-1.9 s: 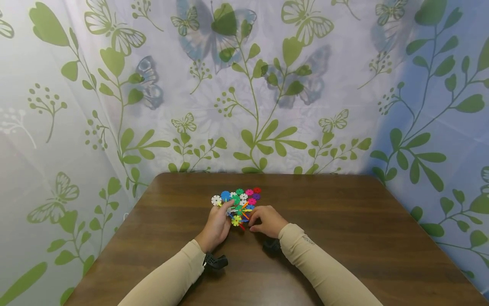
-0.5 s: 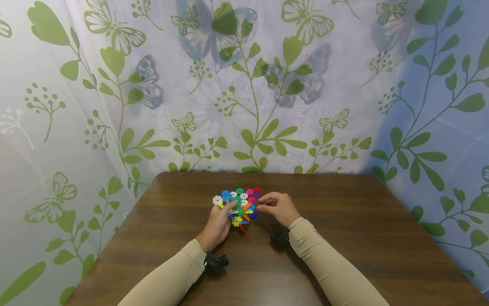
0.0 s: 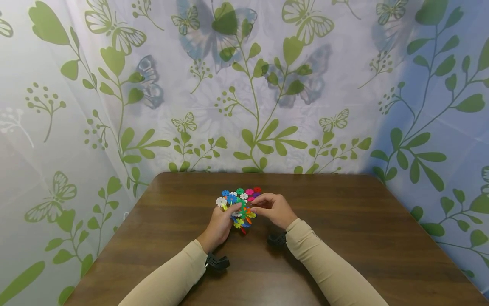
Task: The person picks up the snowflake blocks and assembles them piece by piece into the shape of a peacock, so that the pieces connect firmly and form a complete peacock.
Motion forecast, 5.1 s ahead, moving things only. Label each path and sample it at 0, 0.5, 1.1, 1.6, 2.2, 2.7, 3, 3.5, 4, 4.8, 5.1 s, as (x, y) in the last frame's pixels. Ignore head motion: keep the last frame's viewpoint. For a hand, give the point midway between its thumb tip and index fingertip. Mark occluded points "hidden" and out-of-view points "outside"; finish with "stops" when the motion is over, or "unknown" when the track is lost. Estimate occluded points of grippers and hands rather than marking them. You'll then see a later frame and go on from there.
red snowflake block: (258, 190) (258, 190) (258, 190) (258, 190) (258, 190) (258, 190) (258, 190) (262, 191) (266, 200) (255, 193) (249, 200)
right hand: (256, 207) (253, 208) (254, 208) (254, 208) (259, 201) (266, 193) (263, 189) (265, 193) (269, 201) (260, 195) (254, 201)

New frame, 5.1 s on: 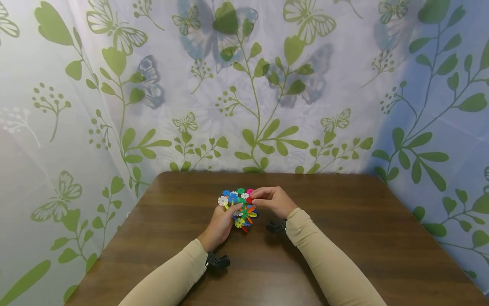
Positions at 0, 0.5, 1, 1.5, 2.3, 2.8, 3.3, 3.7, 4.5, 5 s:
purple snowflake block: (259, 198) (259, 198) (259, 198) (259, 198) (259, 198) (263, 208) (257, 197) (251, 197) stops
right hand: (255, 201) (254, 199) (252, 199) (254, 192) (265, 202) (266, 211) (261, 198) (254, 198) (250, 199) (251, 201)

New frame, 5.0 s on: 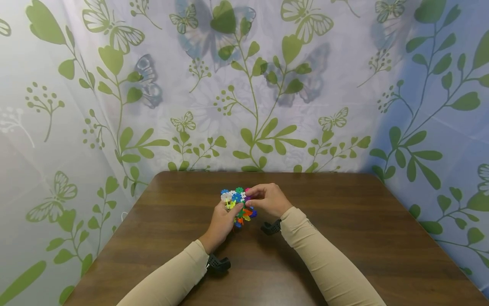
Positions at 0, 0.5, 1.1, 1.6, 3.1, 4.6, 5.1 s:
dark blue snowflake block: (254, 214) (254, 214) (254, 214) (254, 214) (252, 215) (246, 193) (243, 197)
left hand: (245, 201) (244, 200) (239, 197) stops
right hand: (249, 200) (247, 197) (248, 201) (247, 200) (254, 216) (251, 194) (249, 196)

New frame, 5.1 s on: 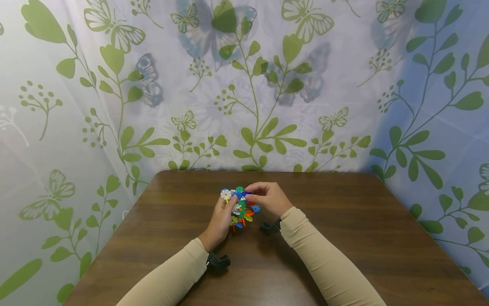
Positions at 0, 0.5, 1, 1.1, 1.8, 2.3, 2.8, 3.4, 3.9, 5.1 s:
light blue snowflake block: (256, 208) (256, 208) (256, 208) (256, 208) (256, 208) (258, 211) (259, 211) (262, 194) (250, 195) (249, 198)
left hand: (239, 195) (240, 195) (243, 196) (242, 196) (231, 192) (235, 193) (233, 193) (237, 195) (241, 196) (249, 200)
right hand: (249, 195) (248, 196) (248, 198) (248, 198) (256, 202) (258, 213) (261, 213) (263, 195) (257, 191) (255, 198)

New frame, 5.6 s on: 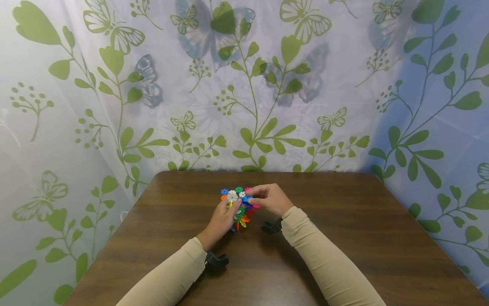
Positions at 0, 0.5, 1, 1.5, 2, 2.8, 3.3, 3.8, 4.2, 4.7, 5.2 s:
pink snowflake block: (257, 206) (257, 206) (257, 206) (256, 208) (252, 191) (252, 200) stops
pink snowflake block: (249, 190) (249, 190) (249, 190) (249, 190) (249, 190) (249, 190) (249, 190) (249, 190) (249, 190) (254, 201) (259, 189)
left hand: (246, 200) (244, 197) (236, 194) (242, 199) (247, 203) (247, 209) (250, 207) (247, 205) (242, 200) (238, 201) (247, 204)
right hand: (251, 198) (254, 189) (262, 203) (260, 211) (259, 192) (255, 202) (253, 202) (254, 191) (256, 191) (258, 203) (262, 191)

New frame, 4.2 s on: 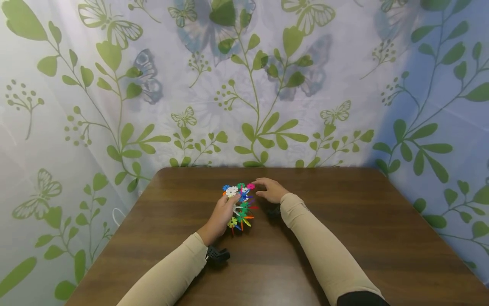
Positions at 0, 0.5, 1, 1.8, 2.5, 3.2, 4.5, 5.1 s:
pink snowflake block: (251, 186) (256, 198) (260, 186) (248, 192) (246, 191) (244, 190) hidden hidden
white snowflake block: hidden hidden hidden hidden hidden hidden (263, 185) (251, 193)
right hand: (258, 188) (260, 199) (264, 187) (252, 193) (251, 192) (252, 183) (264, 187) (254, 194)

